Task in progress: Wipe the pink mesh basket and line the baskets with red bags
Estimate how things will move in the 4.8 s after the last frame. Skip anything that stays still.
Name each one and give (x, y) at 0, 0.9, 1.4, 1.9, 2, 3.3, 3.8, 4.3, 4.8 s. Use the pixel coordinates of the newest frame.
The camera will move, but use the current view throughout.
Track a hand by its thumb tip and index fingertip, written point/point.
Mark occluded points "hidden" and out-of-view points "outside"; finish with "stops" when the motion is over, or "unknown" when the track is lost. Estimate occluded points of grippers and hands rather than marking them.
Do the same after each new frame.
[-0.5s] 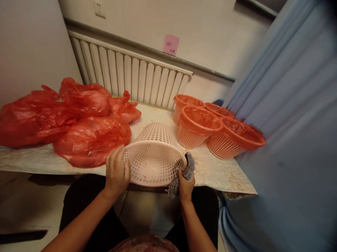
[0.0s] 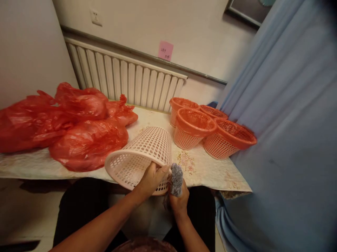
pink mesh basket: (144, 157) (166, 152) (161, 148) (164, 147) (163, 150) (162, 151) (164, 150) (164, 147) (161, 150)
gray cleaning cloth: (176, 181) (198, 169) (186, 147) (165, 143) (174, 140) (188, 142) (190, 150) (164, 155) (179, 142)
left hand: (168, 164)/(168, 165) (162, 159)/(164, 161) (158, 162)/(160, 164) (154, 161)/(157, 159) (155, 163)/(158, 162) (151, 172)/(154, 170) (157, 162)/(158, 155) (156, 170)/(158, 169) (156, 173)/(160, 170)
right hand: (171, 184)/(172, 177) (198, 164)/(206, 159) (181, 154)/(185, 144) (159, 154)/(155, 143) (172, 150)/(168, 141) (187, 145)/(185, 140) (193, 154)/(191, 147) (154, 165)/(152, 153) (175, 145)/(174, 136)

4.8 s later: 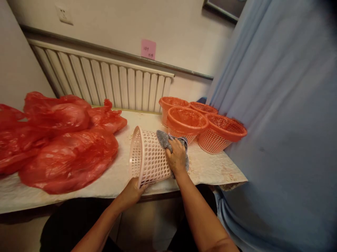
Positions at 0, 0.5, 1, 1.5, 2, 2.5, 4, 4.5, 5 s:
gray cleaning cloth: (172, 145) (184, 156) (161, 148) (181, 147) (189, 150) (159, 162) (159, 155) (160, 149) (184, 145)
left hand: (152, 183)/(155, 178) (147, 186)/(152, 180) (146, 186)/(150, 182) (148, 187)/(152, 179) (149, 169)/(150, 165) (150, 175)/(152, 176) (150, 185)/(154, 178) (154, 175)/(154, 162) (152, 172)/(153, 163)
right hand: (169, 148)/(167, 139) (178, 166)/(180, 156) (158, 153)/(155, 143) (177, 149)/(175, 143) (191, 152)/(188, 149) (152, 173)/(151, 160) (153, 163)/(149, 149) (152, 158)/(148, 147) (182, 147)/(180, 142)

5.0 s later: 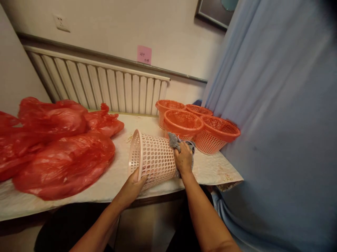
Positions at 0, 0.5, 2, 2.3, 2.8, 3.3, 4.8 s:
gray cleaning cloth: (181, 146) (158, 167) (164, 164) (155, 153) (156, 150) (185, 149) (179, 144)
left hand: (149, 173)/(150, 165) (149, 178)/(153, 172) (150, 177)/(154, 171) (148, 182)/(153, 177) (148, 171)/(149, 161) (147, 170)/(149, 164) (148, 170)/(150, 161)
right hand: (178, 148)/(176, 143) (155, 180)/(152, 166) (161, 176)/(160, 163) (150, 163)/(145, 151) (150, 158)/(146, 148) (185, 153)/(184, 148) (177, 147)/(174, 142)

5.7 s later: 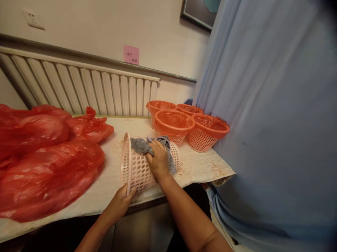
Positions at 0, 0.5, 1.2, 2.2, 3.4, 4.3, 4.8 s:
pink mesh basket: (148, 162) (146, 164) (150, 161) (147, 163) (153, 158) (148, 157) (151, 152)
gray cleaning cloth: (152, 149) (174, 148) (148, 170) (166, 165) (153, 157) (173, 150) (174, 153)
left hand: (140, 186)/(143, 182) (142, 191)/(144, 183) (139, 179)/(143, 172) (138, 188)/(143, 184) (144, 171)/(141, 170) (143, 182)/(143, 178) (142, 165)/(141, 163)
right hand: (150, 153)/(146, 144) (174, 149)/(172, 146) (144, 182)/(138, 168) (162, 175)/(162, 162) (151, 166)/(146, 154) (172, 158)/(171, 150) (173, 161)/(170, 152)

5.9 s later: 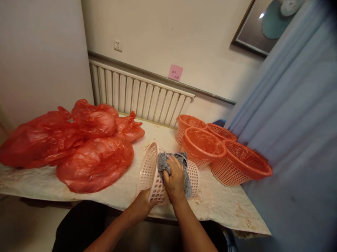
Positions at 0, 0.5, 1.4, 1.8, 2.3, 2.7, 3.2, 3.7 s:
gray cleaning cloth: (174, 167) (176, 168) (173, 181) (175, 170) (199, 176) (181, 190) (174, 169) (190, 168)
left hand: (163, 198)/(168, 192) (164, 186)/(166, 176) (163, 192)/(165, 186) (164, 194)/(165, 184) (163, 188)/(163, 179) (163, 192)/(166, 184) (162, 207)/(166, 198) (163, 190)/(165, 181)
right hand: (168, 170)/(165, 159) (174, 171)/(171, 161) (166, 191)/(163, 175) (168, 177)/(165, 163) (197, 183)/(197, 172) (176, 203)/(177, 188) (169, 174)/(165, 161) (187, 171)/(185, 162)

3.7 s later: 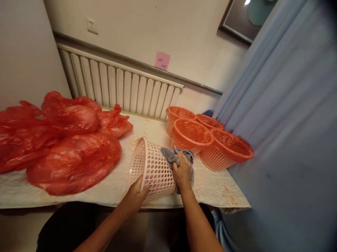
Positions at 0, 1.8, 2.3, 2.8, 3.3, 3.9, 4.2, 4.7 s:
pink mesh basket: (154, 169) (152, 166) (148, 166) (147, 170) (149, 172) (157, 172) (160, 170) (161, 166)
gray cleaning cloth: (178, 158) (186, 199) (189, 204) (192, 210) (181, 224) (170, 211) (165, 194) (143, 187)
left hand: (151, 183)/(153, 174) (130, 172)/(129, 168) (140, 158)/(138, 153) (161, 156)/(154, 154) (119, 160)/(116, 152) (126, 177)/(126, 179) (134, 186)/(133, 188) (138, 190)/(137, 195)
right hand: (175, 162)/(173, 153) (194, 184)/(188, 183) unknown

